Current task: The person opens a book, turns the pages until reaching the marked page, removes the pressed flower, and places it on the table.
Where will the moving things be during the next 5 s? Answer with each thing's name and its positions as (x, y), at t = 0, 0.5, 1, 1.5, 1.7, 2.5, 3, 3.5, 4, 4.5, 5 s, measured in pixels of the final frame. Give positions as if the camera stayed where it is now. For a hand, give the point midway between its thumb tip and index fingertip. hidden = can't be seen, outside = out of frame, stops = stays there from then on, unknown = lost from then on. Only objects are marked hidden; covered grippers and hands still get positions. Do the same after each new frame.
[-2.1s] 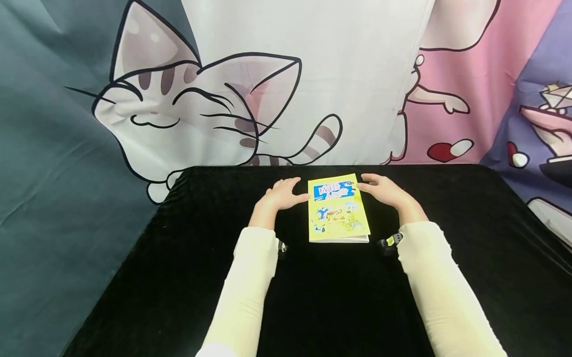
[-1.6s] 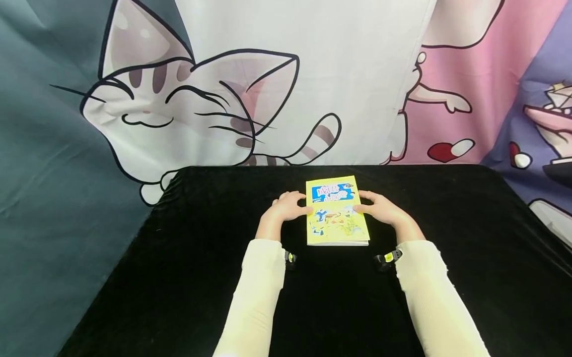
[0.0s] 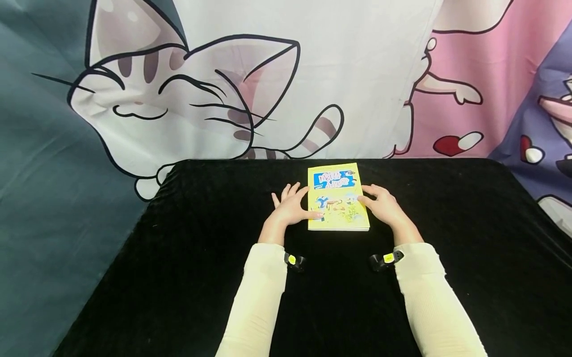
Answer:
yellow paperback book: (337, 196) (337, 194) (336, 193) (334, 194) (333, 194) (315, 193) stops
right hand: (362, 192) (363, 186) (361, 180) (325, 195) (317, 201) (310, 217) (309, 221) (309, 222) (352, 190) (357, 195) (357, 193)

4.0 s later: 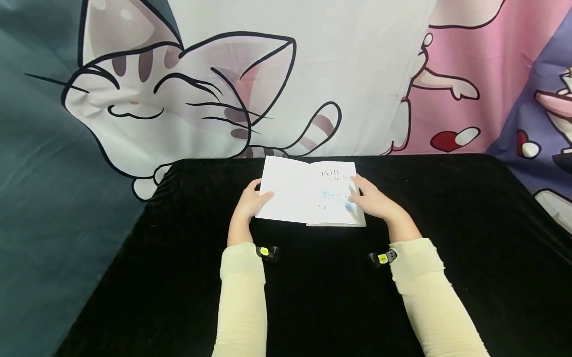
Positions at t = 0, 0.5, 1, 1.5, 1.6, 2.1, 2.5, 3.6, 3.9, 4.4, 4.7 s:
left hand: (266, 186) (266, 184) (266, 184) (266, 184) (266, 184) (266, 184) (266, 183) (265, 178) (262, 173) (267, 179) (266, 181)
right hand: (350, 187) (355, 192) (355, 190) (347, 193) (346, 192) (345, 183) (359, 167) (313, 211) stops

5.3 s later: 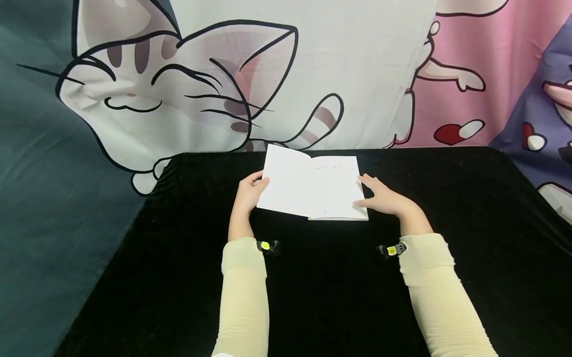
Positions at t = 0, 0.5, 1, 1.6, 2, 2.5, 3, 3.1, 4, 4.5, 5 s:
right hand: (357, 190) (358, 202) (363, 190) (339, 199) (313, 205) (312, 210) (350, 201) (354, 203) (364, 199) (340, 195) (311, 214)

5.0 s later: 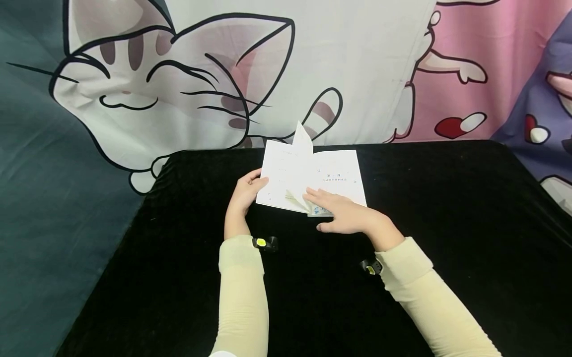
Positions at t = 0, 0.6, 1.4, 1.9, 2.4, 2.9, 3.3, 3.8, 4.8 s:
right hand: (310, 211) (307, 221) (355, 205) (356, 202) (361, 195) (352, 193) (322, 197) (313, 214) (337, 203)

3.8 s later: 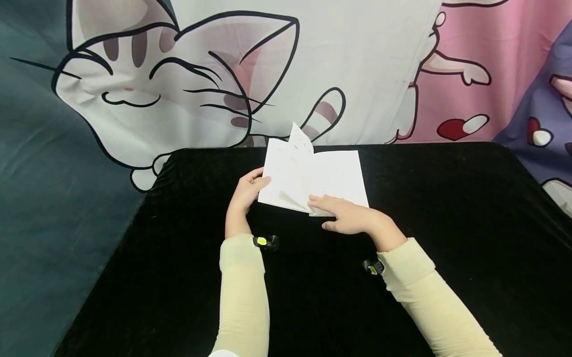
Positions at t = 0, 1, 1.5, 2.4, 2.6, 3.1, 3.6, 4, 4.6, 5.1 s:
right hand: (316, 214) (340, 203) (363, 202) (362, 189) (357, 186) (319, 197) (304, 218) unknown

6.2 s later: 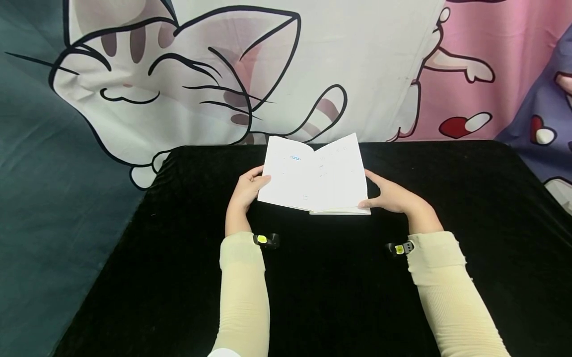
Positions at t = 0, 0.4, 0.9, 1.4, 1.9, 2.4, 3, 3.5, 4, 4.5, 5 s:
right hand: (362, 187) (335, 198) (317, 206) (309, 216) (309, 220) (326, 209) (363, 198) (364, 195) (363, 193) (357, 193) (357, 195)

